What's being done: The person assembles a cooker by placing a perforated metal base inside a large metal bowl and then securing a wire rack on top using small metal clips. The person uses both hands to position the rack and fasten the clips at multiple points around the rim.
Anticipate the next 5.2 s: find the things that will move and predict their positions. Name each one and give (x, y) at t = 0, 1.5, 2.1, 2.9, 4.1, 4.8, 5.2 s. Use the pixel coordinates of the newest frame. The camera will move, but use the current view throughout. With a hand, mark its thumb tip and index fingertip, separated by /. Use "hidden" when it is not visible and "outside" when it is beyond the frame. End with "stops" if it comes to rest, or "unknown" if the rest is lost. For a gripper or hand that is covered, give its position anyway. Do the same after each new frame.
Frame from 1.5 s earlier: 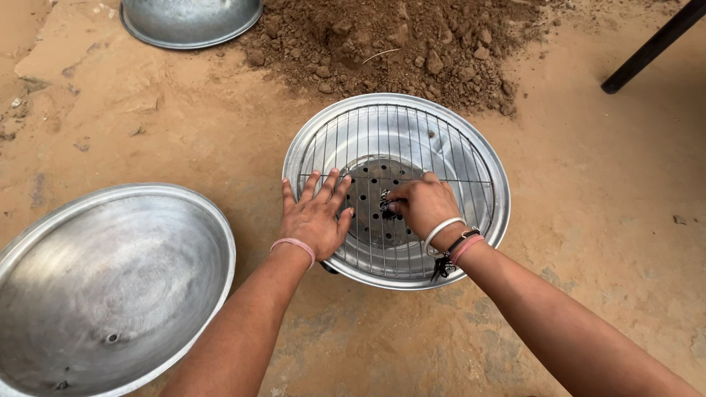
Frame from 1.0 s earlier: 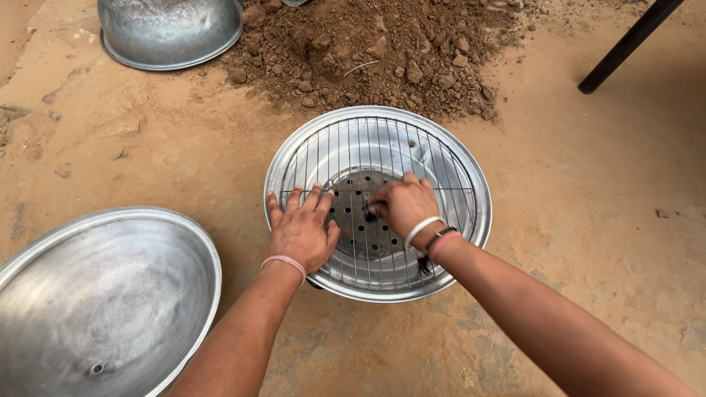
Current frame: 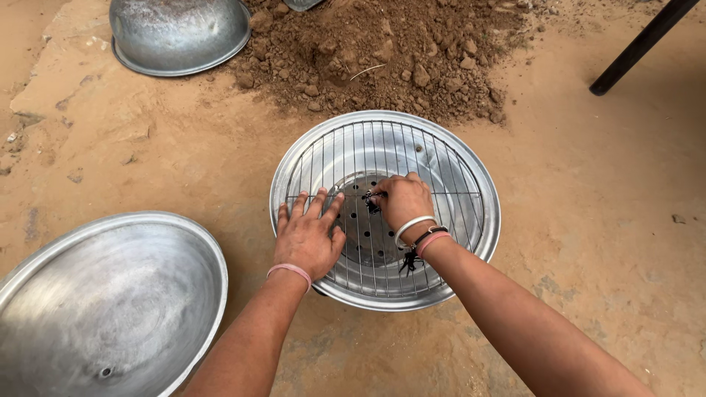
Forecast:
small dark scrubbing wad: (372, 202) (377, 224) (376, 240) (383, 279) (363, 202) (367, 228) (365, 215)
right hand: (372, 198)/(375, 194) (376, 224)/(378, 217) (380, 239)/(381, 232) (381, 274)/(382, 263) (363, 199)/(367, 195) (369, 224)/(372, 219) (364, 213)/(367, 208)

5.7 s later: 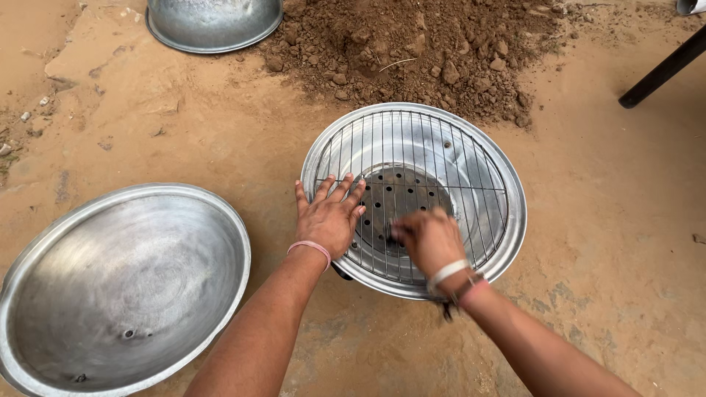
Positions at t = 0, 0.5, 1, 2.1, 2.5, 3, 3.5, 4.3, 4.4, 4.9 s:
small dark scrubbing wad: (396, 235) (392, 235) (388, 188) (396, 255) (394, 233) (383, 199) (382, 187) (384, 245) stops
right hand: (398, 234)/(397, 227) (394, 228)/(393, 225) (388, 185)/(390, 181) (398, 249)/(398, 243) (394, 229)/(396, 223) (386, 198)/(391, 192) (382, 180)/(383, 179) (387, 242)/(387, 238) (386, 236)/(385, 235) (384, 246)/(385, 242)

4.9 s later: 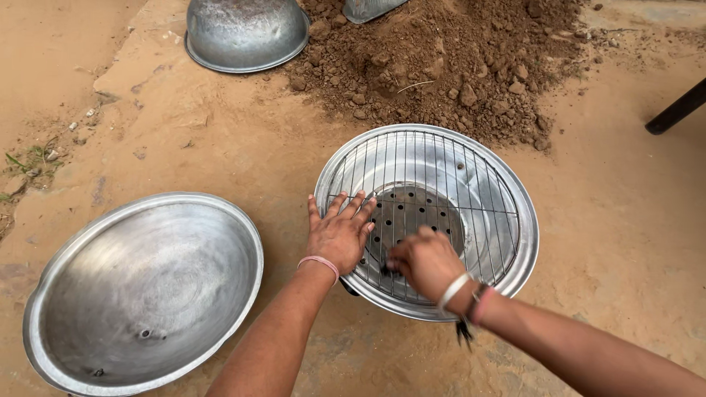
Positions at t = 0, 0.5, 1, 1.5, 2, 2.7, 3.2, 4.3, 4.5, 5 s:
small dark scrubbing wad: (390, 267) (393, 230) (394, 213) (391, 269) (390, 290) (390, 293) (392, 268) (379, 206) (378, 232) (379, 241)
left hand: (370, 226)/(372, 203) (371, 225)/(374, 203) (371, 227)/(373, 202) (371, 225)/(374, 202) (369, 226)/(372, 202) (370, 225)/(373, 202) (370, 225)/(374, 203) (365, 227)/(369, 200) (362, 225)/(360, 194) (353, 221)/(360, 200)
right hand: (392, 266)/(393, 262) (393, 229)/(394, 227) (393, 207)/(393, 205) (403, 259)/(395, 258) (395, 286)/(392, 279) (394, 290)/(394, 284) (396, 266)/(395, 268) (383, 204)/(382, 201) (384, 225)/(379, 222) (383, 235)/(379, 232)

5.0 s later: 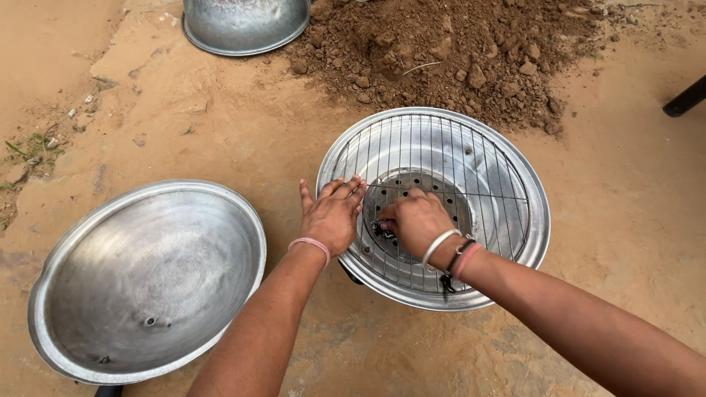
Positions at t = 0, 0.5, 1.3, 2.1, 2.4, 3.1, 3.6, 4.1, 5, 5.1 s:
small dark scrubbing wad: (383, 228) (384, 248) (385, 202) (385, 238) (386, 253) (384, 198) (384, 215) (387, 199) (386, 220) (384, 251)
right hand: (387, 222)/(383, 219) (387, 246)/(383, 240) (385, 199)/(385, 197) (388, 235)/(383, 229) (394, 245)/(386, 241) (388, 192)/(384, 188) (387, 210)/(383, 209) (393, 193)/(383, 189) (390, 216)/(384, 215) (388, 246)/(385, 241)

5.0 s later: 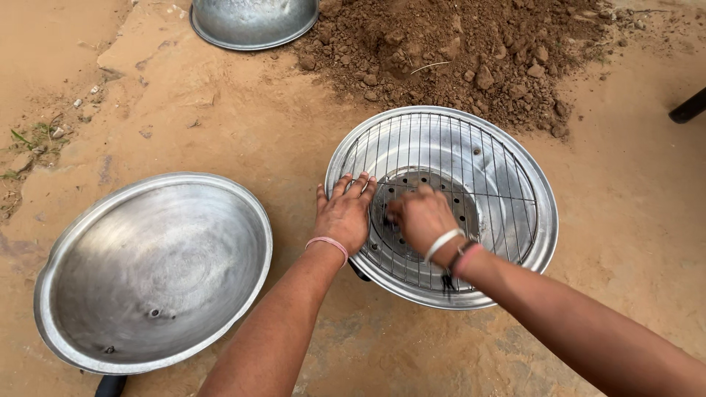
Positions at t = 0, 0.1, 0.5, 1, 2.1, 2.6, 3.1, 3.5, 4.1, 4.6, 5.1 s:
small dark scrubbing wad: (390, 217) (388, 248) (390, 193) (391, 226) (379, 203) (381, 215) (380, 224) (381, 202) (381, 216) (380, 199) (385, 201)
right hand: (395, 213)/(389, 212) (393, 243)/(389, 238) (395, 182)/(388, 183) (399, 221)/(389, 220) (382, 207)/(382, 193) (391, 213)/(380, 206) (393, 218)/(378, 213) (390, 198)/(381, 192) (395, 209)/(380, 204) (385, 194)/(379, 190) (386, 200)/(381, 193)

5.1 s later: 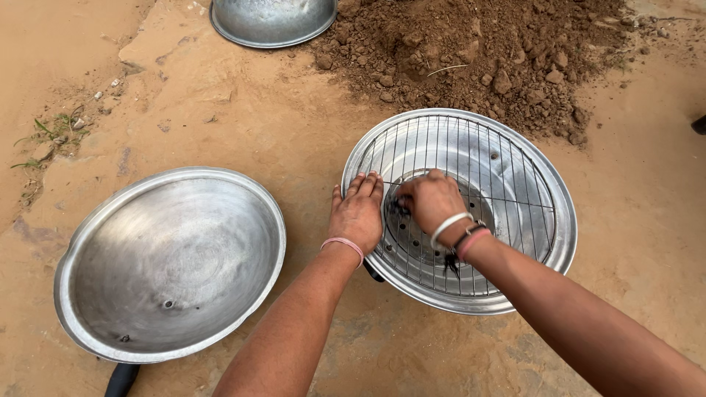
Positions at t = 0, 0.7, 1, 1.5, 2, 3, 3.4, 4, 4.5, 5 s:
small dark scrubbing wad: (402, 204) (396, 232) (399, 201) (396, 201) (396, 203) (394, 250) (397, 205) (400, 208) (394, 258) (400, 200)
left hand: (368, 205)/(379, 176) (369, 206)/(379, 178) (369, 205)/(379, 178) (369, 203)/(378, 176) (370, 205)/(378, 177) (371, 203)/(380, 176) (370, 200)/(378, 176) (374, 241)/(379, 178) (375, 263)/(380, 177) (379, 267)/(382, 179)
right hand: (403, 204)/(398, 196) (415, 222)/(393, 219) (411, 205)/(396, 196) (404, 201)/(395, 197) (410, 196)/(398, 193) (408, 241)/(398, 238) (407, 201)/(396, 202) (405, 203)/(399, 201) (400, 250)/(395, 246) (403, 194)/(401, 192)

